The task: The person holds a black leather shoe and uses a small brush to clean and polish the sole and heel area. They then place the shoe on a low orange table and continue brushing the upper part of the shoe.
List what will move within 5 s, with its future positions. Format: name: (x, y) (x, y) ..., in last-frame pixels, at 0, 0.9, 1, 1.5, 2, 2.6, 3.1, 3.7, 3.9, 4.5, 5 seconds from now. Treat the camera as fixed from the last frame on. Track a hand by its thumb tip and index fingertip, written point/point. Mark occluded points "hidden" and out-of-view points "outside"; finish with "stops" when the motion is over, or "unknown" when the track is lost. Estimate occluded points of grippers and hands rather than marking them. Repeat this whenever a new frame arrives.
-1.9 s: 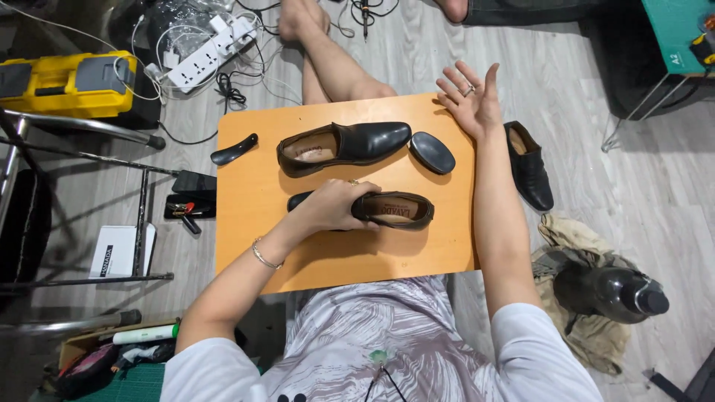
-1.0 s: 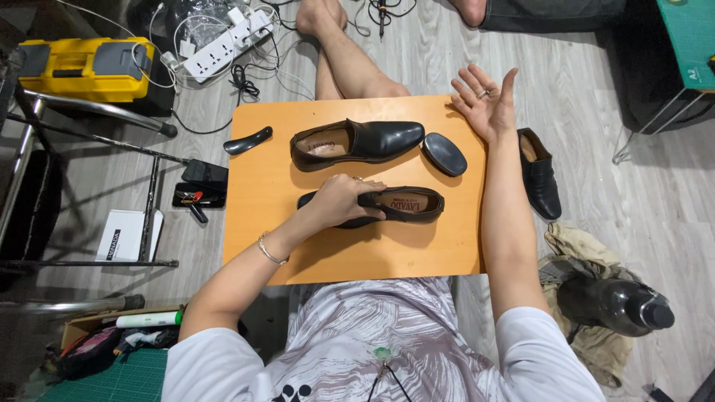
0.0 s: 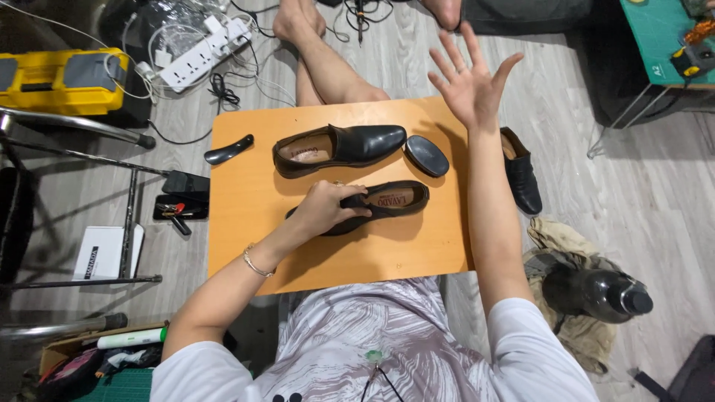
right hand: (522, 61)/(463, 27) (503, 70)/(446, 40) (502, 72)/(446, 42) (502, 76)/(450, 48) (499, 77)/(449, 49) (502, 77)/(449, 49) (505, 57)/(433, 21) (491, 63)/(405, 32) (494, 65)/(400, 35) (474, 55)/(390, 28) (483, 52)/(401, 15)

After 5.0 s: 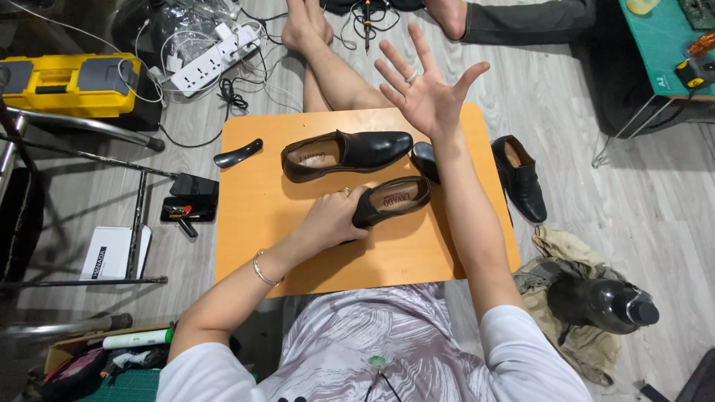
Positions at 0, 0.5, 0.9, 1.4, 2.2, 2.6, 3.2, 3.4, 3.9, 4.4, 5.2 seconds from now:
left hand: (363, 230)/(370, 185) (365, 223)/(373, 184) (368, 221)/(374, 185) (369, 228)/(371, 190) (373, 222)/(371, 194) (378, 226)/(372, 192) (389, 232)/(373, 186) (386, 229)/(376, 186) (384, 222)/(374, 189) (378, 220)/(366, 196) (375, 228)/(366, 194)
right hand: (491, 65)/(410, 27) (489, 64)/(413, 27) (487, 64)/(412, 29) (487, 67)/(414, 32) (490, 68)/(417, 33) (506, 68)/(432, 31) (528, 68)/(453, 22) (529, 65)/(453, 20) (534, 65)/(461, 5) (606, 82)/(565, 15) (419, 162)/(427, 141)

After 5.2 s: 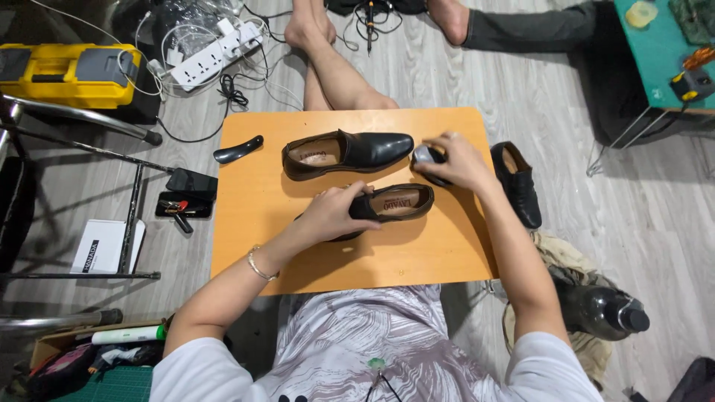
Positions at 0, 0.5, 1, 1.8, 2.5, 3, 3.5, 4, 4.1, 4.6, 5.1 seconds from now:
black leather slip-on shoe: (364, 209) (361, 202) (360, 192) (366, 190) (364, 189) (361, 195) (362, 191) (361, 199) (362, 197) stops
small black oval shoe brush: (431, 163) (433, 158) (376, 198) (371, 220) (429, 183) hidden hidden hidden hidden (435, 195) (435, 195)
left hand: (375, 230)/(366, 196) (370, 198)/(354, 198) (355, 179)/(348, 194) (357, 176)/(350, 187) (357, 175)/(347, 190) (355, 175)/(347, 190) (359, 174)/(345, 191) (354, 176)/(344, 195) stops
right hand: (419, 165)/(427, 144) (418, 169)/(442, 133) (371, 212)/(379, 183) (367, 230)/(369, 200) (433, 167)/(445, 152) (384, 177)/(378, 160) (385, 181)/(379, 160) (389, 184)/(379, 164) (388, 185)/(379, 165) (393, 182)/(381, 163) (370, 210)/(375, 183)

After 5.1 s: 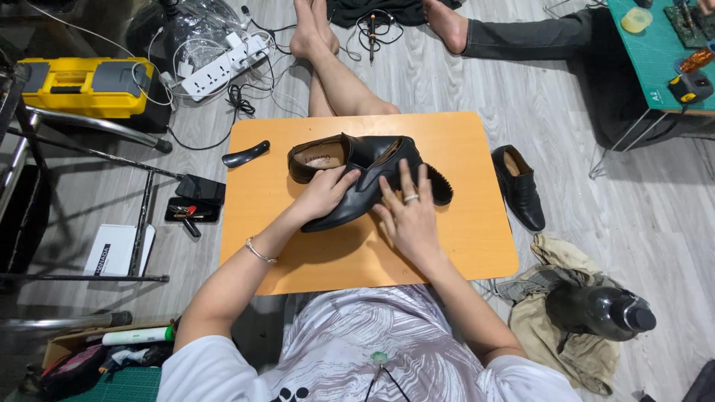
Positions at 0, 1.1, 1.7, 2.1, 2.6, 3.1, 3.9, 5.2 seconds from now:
small black oval shoe brush: (437, 185) (437, 185) (440, 181) (441, 187) (427, 170) (386, 208) stops
right hand: (375, 204)/(379, 177) (386, 205)/(387, 178) (437, 193)/(440, 168) (437, 206)/(451, 164) (413, 181)/(427, 141) (371, 221)/(378, 178) (376, 226)/(381, 181) (380, 224)/(387, 177)

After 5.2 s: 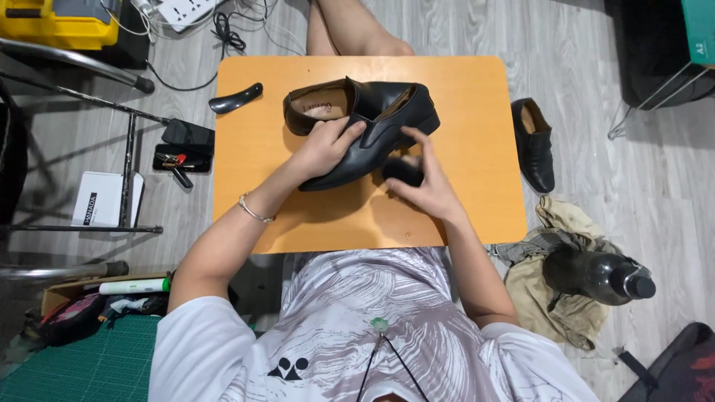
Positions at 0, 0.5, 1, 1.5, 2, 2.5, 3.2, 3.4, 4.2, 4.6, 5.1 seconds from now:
black leather slip-on shoe: (374, 141) (375, 142) (374, 140) (374, 145) (375, 146) (378, 150) (368, 152) (368, 150) (368, 150) (365, 154) (366, 148)
small black oval shoe brush: (402, 173) (403, 176) (406, 173) (407, 178) (401, 186) (406, 188) (395, 208) (398, 198) (394, 202) (448, 133) (433, 129)
left hand: (360, 119)/(351, 146) (363, 120)/(352, 146) (361, 120)/(351, 145) (362, 123)/(354, 148) (365, 127)/(356, 148) (377, 141)/(359, 151) (368, 141)/(349, 159) stops
right hand: (388, 189)/(399, 138) (391, 188)/(398, 141) (391, 187)/(400, 143) (395, 185)/(399, 142) (394, 191)/(396, 144) (398, 195)/(401, 136) (391, 216)/(386, 149) (392, 208)/(391, 141) (388, 219)/(384, 163) (429, 135)/(438, 113) (406, 145)/(408, 110)

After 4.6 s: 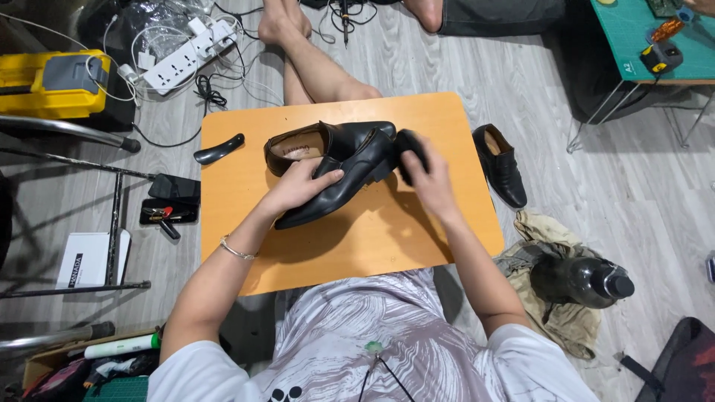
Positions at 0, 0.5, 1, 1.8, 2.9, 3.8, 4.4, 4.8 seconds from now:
black leather slip-on shoe: (341, 181) (341, 175) (343, 175) (338, 189) (349, 193) (346, 183) stops
small black oval shoe brush: (411, 154) (397, 152) (399, 159) (413, 169) hidden hidden hidden hidden
right hand: (395, 158)/(401, 138) (375, 169)/(373, 138) (385, 170)/(396, 137) (412, 164)/(416, 153) (352, 184)/(349, 165) (362, 171)/(352, 158) (356, 178)/(351, 158) (356, 181)/(351, 156)

